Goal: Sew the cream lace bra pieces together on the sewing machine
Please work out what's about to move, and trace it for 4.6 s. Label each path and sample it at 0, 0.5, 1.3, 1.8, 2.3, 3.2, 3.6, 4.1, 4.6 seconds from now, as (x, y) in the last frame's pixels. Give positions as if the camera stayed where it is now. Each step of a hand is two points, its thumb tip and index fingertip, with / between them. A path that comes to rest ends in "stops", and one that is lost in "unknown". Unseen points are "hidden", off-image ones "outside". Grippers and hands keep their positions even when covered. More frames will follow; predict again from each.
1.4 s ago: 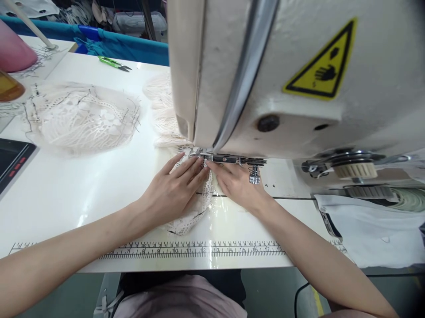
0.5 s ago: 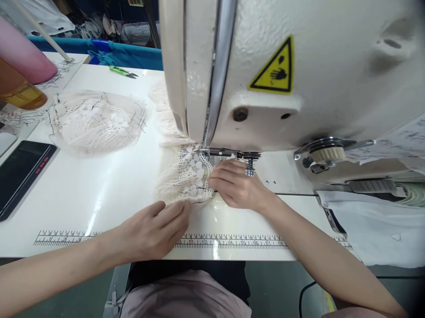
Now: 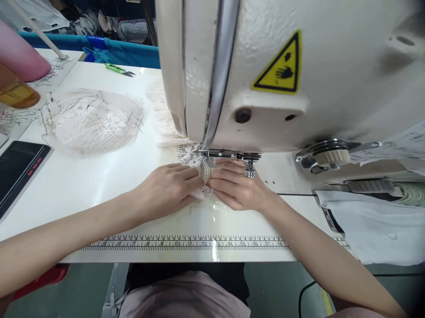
cream lace bra piece: (189, 173) (187, 172) (188, 168) (187, 166) (186, 165) (184, 163) (184, 161) (185, 159) (185, 156)
left hand: (199, 188)/(196, 190) (196, 184)/(193, 190) (197, 190)/(204, 183) (201, 186)/(205, 180) (196, 184)/(203, 177) (186, 176)/(195, 173) (193, 177)/(200, 166) (196, 178)/(205, 166) (197, 175)/(204, 164)
right hand: (212, 188)/(208, 186) (211, 185)/(207, 181) (212, 183)/(205, 183) (217, 176)/(208, 179) (216, 177)/(206, 178) (210, 174)/(202, 175) (215, 174)/(203, 175) (216, 171)/(205, 169) (215, 167)/(206, 164)

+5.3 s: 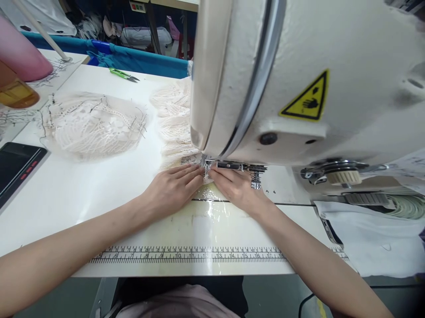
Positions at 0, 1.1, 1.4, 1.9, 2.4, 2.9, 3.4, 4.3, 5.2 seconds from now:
cream lace bra piece: (187, 163) (186, 163) (186, 160) (187, 159) (186, 158) (187, 157) (186, 155) (186, 152) (185, 150)
left hand: (199, 184)/(204, 178) (195, 182)/(208, 171) (193, 183)/(205, 173) (195, 183)/(206, 171) (198, 185)/(208, 172) (198, 183)/(209, 171) (192, 182)/(205, 175) (196, 180)/(205, 174) (200, 181)/(206, 170)
right hand: (219, 177)/(207, 173) (211, 182)/(203, 185) (212, 183)/(202, 185) (213, 181)/(204, 184) (215, 181)/(206, 181) (218, 177)/(212, 174) (219, 179)/(206, 177) (210, 181)/(205, 183) (216, 178)/(208, 179)

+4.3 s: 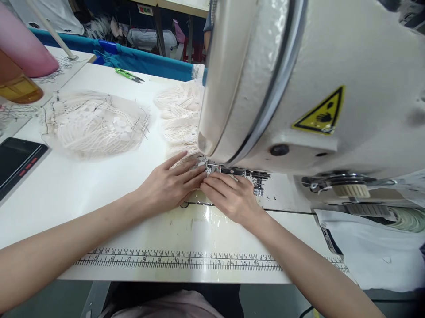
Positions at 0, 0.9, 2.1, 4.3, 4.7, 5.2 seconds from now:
cream lace bra piece: (188, 155) (187, 152) (187, 149) (196, 132) (192, 127) hidden
cream lace bra piece: (97, 124) (97, 124) (97, 124) (97, 124) (92, 124) (204, 227)
left hand: (197, 184)/(206, 177) (201, 184)/(208, 173) (197, 184)/(210, 174) (184, 120)/(190, 114) (125, 141)/(132, 138) (208, 224)/(211, 201)
right hand: (211, 185)/(206, 186) (217, 182)/(209, 182) (215, 180)/(210, 175) (222, 179)/(222, 176) (223, 176)/(221, 182) (229, 187)/(211, 189)

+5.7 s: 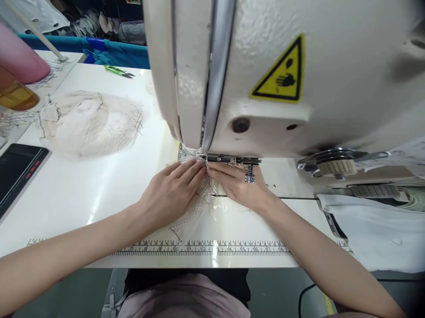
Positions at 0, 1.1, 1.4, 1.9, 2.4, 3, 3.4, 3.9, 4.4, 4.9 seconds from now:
cream lace bra piece: (188, 200) (184, 190) (185, 187) (184, 176) (187, 173) (188, 170) (189, 168) (188, 167) (184, 165) (182, 161)
left hand: (201, 187)/(209, 169) (196, 178)/(206, 164) (176, 238)/(191, 209) (184, 187)/(187, 185) (186, 173)/(187, 181) (186, 180)/(203, 168) (186, 178)/(204, 167) (190, 178)/(206, 167) (182, 176)/(202, 171) (186, 178)/(200, 167)
right hand: (222, 175)/(207, 172) (220, 174)/(205, 171) (222, 175)/(207, 177) (212, 183)/(206, 185) (213, 178)/(204, 183) (211, 179)/(202, 183) (212, 178)/(204, 180) (215, 175)/(211, 177) (211, 175)/(201, 177) (210, 177)/(201, 179)

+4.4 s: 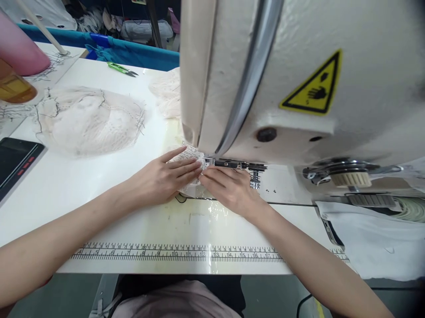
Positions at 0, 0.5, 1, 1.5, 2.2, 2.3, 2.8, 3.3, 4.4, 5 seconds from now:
cream lace bra piece: (187, 168) (186, 163) (184, 160) (186, 157) (184, 155) (184, 154) (186, 160) stops
left hand: (184, 178)/(204, 175) (187, 180)/(201, 170) (191, 183)/(202, 169) (194, 182)/(204, 169) (189, 178)/(203, 172) (188, 175)/(200, 170) (185, 181)/(190, 172) (187, 181)/(184, 191) (184, 187)/(204, 171) (192, 189)/(206, 169)
right hand: (213, 178)/(203, 180) (212, 181)/(202, 182) (214, 180)/(205, 182) (216, 176)/(209, 175) (218, 175)/(206, 174) (217, 176)/(206, 175) (203, 186)/(205, 189) (201, 193)/(198, 200) (201, 189)/(197, 196) (212, 186)/(206, 190)

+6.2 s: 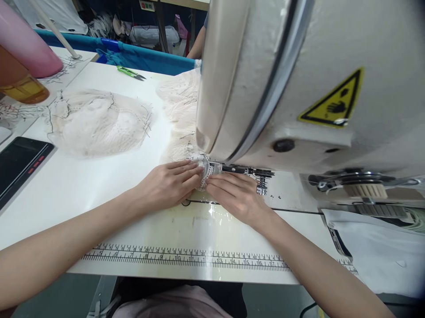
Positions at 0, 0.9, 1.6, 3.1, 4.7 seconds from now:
cream lace bra piece: (189, 156) (187, 152) (188, 150) (186, 146) (182, 138)
cream lace bra piece: (100, 123) (100, 123) (100, 123) (100, 123) outside
left hand: (199, 183)/(199, 181) (198, 180)/(205, 171) (197, 179)/(209, 171) (198, 178)/(207, 168) outside
right hand: (217, 187)/(208, 189) (219, 182)/(208, 179) (217, 173)/(211, 168) (213, 183)/(211, 170) (222, 174)/(221, 170)

